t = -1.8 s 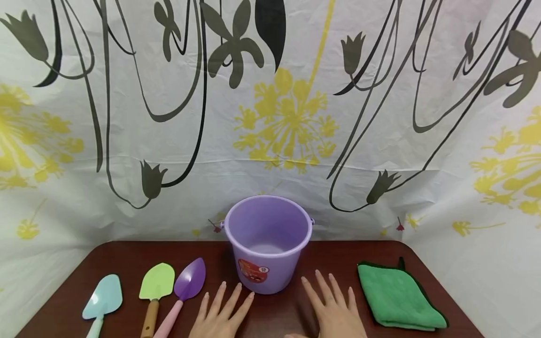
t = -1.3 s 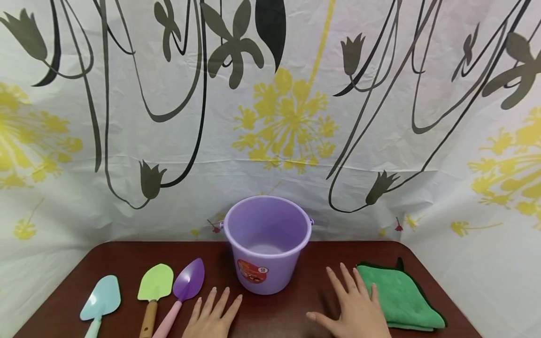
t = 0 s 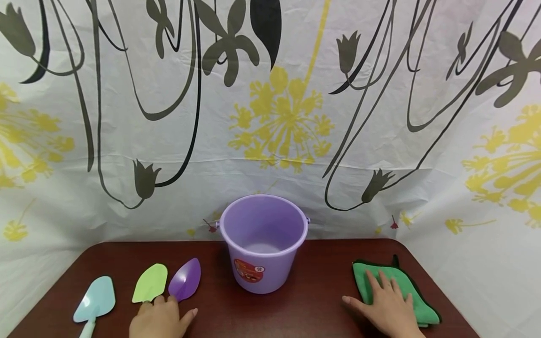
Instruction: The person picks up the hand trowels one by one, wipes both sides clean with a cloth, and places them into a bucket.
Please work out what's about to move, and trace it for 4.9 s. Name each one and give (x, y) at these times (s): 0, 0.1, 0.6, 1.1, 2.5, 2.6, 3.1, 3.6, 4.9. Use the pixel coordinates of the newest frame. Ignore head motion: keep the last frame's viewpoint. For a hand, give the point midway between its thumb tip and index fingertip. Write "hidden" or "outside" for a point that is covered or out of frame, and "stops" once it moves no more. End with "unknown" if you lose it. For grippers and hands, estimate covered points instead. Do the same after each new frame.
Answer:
purple trowel with pink handle: (179, 292) (179, 292) (179, 292) (179, 292) (180, 290) (179, 291) (183, 292) (180, 282) (199, 270)
green cloth with black trim: (396, 293) (396, 293) (396, 293) (396, 294) (388, 305) (385, 304) (368, 302) (362, 299) (339, 300)
left hand: (187, 315) (186, 317) (184, 316) (178, 314) (174, 309) (174, 309) (174, 310) (173, 302) (200, 288)
right hand: (362, 286) (362, 286) (364, 286) (369, 289) (380, 297) (380, 294) (370, 297) (368, 298) (350, 289)

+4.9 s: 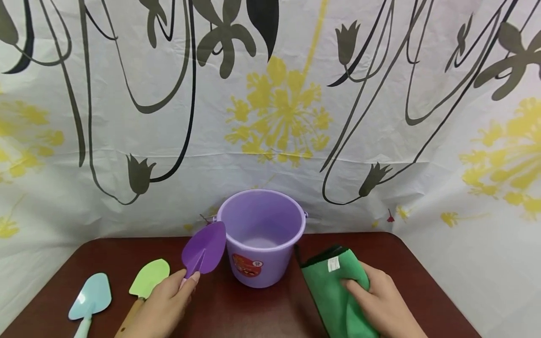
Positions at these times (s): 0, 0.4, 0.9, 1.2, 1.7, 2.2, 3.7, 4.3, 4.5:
purple trowel with pink handle: (196, 267) (219, 269) (260, 258) (258, 259) (262, 267) (267, 271) (261, 267) (264, 272) (265, 273)
green cloth with black trim: (338, 295) (321, 290) (297, 275) (290, 276) (294, 281) (319, 261) (281, 292) (290, 285) (298, 277)
left hand: (198, 285) (221, 292) (262, 283) (259, 283) (263, 292) (267, 296) (260, 292) (262, 297) (262, 299)
right hand: (348, 283) (328, 273) (303, 253) (294, 255) (301, 255) (338, 238) (290, 264) (303, 253) (315, 246)

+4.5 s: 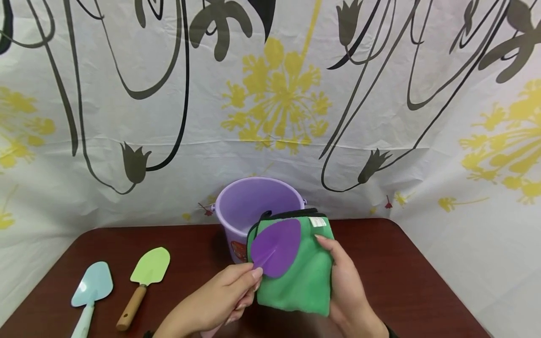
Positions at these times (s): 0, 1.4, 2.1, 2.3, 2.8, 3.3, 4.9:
purple trowel with pink handle: (264, 262) (266, 264) (274, 271) stops
green cloth with black trim: (297, 265) (314, 246) (277, 265) (275, 265) (279, 262) (312, 242) hidden
left hand: (261, 286) (265, 290) (269, 298) (270, 298) (268, 299) stops
right hand: (313, 235) (336, 224) (302, 239) (298, 242) (308, 236) (342, 225) unknown

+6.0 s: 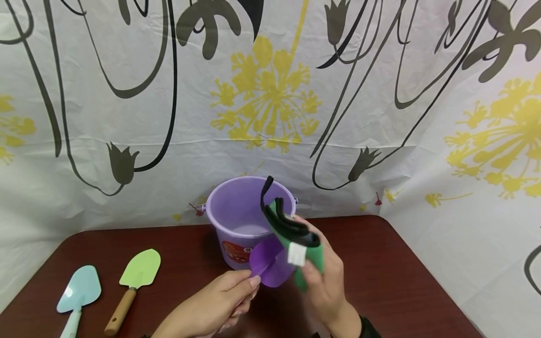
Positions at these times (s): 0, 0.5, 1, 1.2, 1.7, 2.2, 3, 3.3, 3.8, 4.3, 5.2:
purple trowel with pink handle: (262, 270) (252, 266) (240, 290) (235, 301) (249, 271) (255, 270) (230, 302) (232, 299) (248, 273) (261, 275) (254, 273)
green cloth with black trim: (295, 238) (290, 238) (277, 248) (278, 247) (285, 239) (287, 234) (278, 250) (277, 248) (285, 241) (296, 237) (291, 241)
right hand: (301, 245) (275, 258) (258, 282) (265, 281) (281, 268) (290, 254) (266, 286) (269, 285) (279, 270) (303, 246) (278, 258)

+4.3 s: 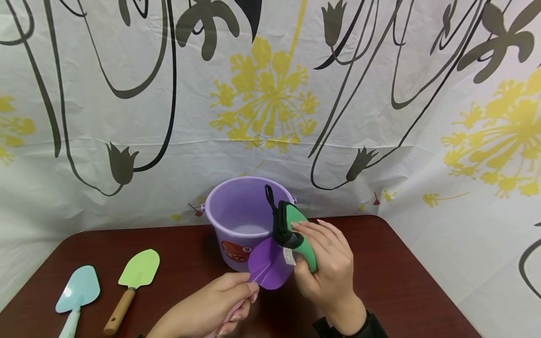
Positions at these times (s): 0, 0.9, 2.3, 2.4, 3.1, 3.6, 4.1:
purple trowel with pink handle: (260, 273) (253, 272) (248, 280) (254, 278) (261, 280) hidden hidden
green cloth with black trim: (294, 235) (289, 239) (285, 240) (287, 238) (296, 237) (277, 252) (276, 251)
left hand: (257, 301) (257, 298) (260, 300) (263, 300) (266, 308) (253, 305) (253, 305)
right hand: (301, 244) (276, 256) (267, 269) (273, 264) (289, 250) (256, 281) (255, 282)

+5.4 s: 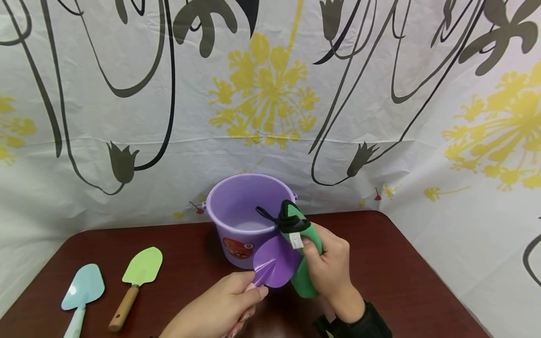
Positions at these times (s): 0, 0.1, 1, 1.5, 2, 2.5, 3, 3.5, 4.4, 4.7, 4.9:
purple trowel with pink handle: (265, 272) (265, 272) (251, 229) (255, 208) (249, 201) (253, 224) (249, 226) (248, 225) hidden hidden hidden
green cloth with black trim: (302, 246) (304, 249) (318, 243) (318, 240) (317, 242) (317, 242) (316, 243) (316, 243) stops
left hand: (267, 301) (267, 302) (250, 253) (245, 221) (231, 210) (243, 215) (242, 215) (241, 216) (240, 212) (241, 208) (236, 206)
right hand: (306, 241) (317, 246) (334, 225) (337, 222) (335, 223) (336, 223) (336, 225) (334, 226) (331, 226) stops

